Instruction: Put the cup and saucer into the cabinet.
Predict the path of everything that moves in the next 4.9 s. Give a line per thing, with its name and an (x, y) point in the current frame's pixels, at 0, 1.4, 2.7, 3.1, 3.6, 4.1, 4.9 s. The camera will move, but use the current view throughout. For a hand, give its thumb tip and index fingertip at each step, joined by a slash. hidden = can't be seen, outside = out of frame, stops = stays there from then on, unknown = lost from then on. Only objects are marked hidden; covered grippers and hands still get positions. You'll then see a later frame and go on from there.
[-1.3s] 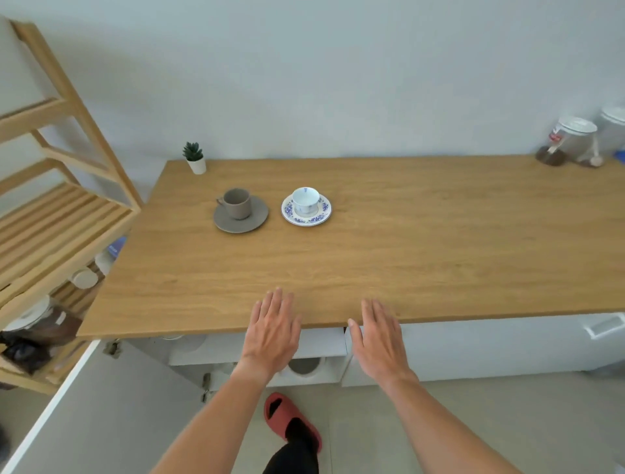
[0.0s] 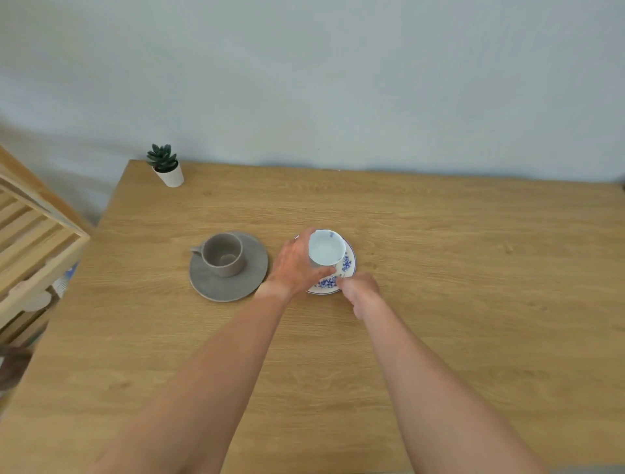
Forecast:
white cup with blue floral saucer: (326, 259) outside (222, 420) (225, 397) (227, 391) stops
left hand: (335, 270)/(316, 231) outside (228, 430)/(215, 395) (232, 407)/(220, 375) (229, 406)/(208, 365) outside (193, 454)/(184, 413)
right hand: (335, 279)/(337, 279) outside (251, 413)/(248, 396) (253, 392)/(251, 378) (253, 393)/(260, 385) outside (277, 454)/(290, 404)

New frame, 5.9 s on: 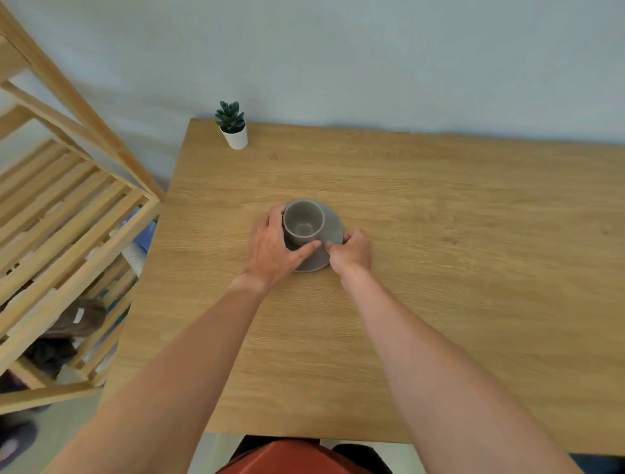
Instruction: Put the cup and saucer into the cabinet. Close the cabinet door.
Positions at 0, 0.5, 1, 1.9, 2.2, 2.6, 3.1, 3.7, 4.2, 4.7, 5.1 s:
gray cup with gray saucer: (308, 231) (328, 284) (360, 433) (341, 455) (338, 399) (340, 370) (344, 353) stops
left hand: (320, 242)/(292, 209) (342, 308)/(307, 266) outside/(336, 421) outside/(322, 446) (348, 419)/(323, 388) (348, 388)/(326, 359) (353, 367)/(332, 339) (337, 386)/(316, 347) outside/(311, 469) outside outside
right hand: (327, 240)/(339, 239) (360, 286)/(367, 281) (397, 424)/(406, 422) (366, 460)/(369, 454) (365, 412)/(362, 399) (361, 382)/(363, 374) (363, 363)/(366, 359) (368, 394)/(377, 381) outside/(387, 455) outside outside

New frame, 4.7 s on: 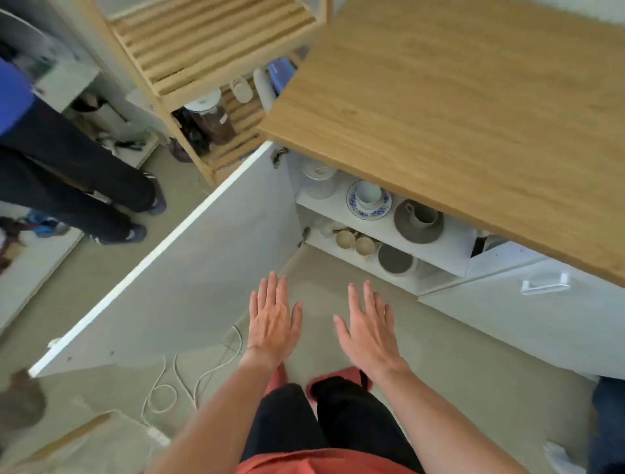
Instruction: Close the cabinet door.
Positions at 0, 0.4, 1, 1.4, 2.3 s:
white cabinet door: (190, 274) (190, 274) (190, 274) (230, 270) (326, 274)
left hand: (298, 301)/(279, 274) (151, 365)/(135, 342) (63, 384)/(52, 353) (86, 376)/(106, 365) (396, 356)/(392, 311)
right hand: (338, 313)/(354, 282) (199, 375)/(212, 329) (106, 396)/(118, 345) (182, 389)/(206, 343) (428, 373)/(452, 358)

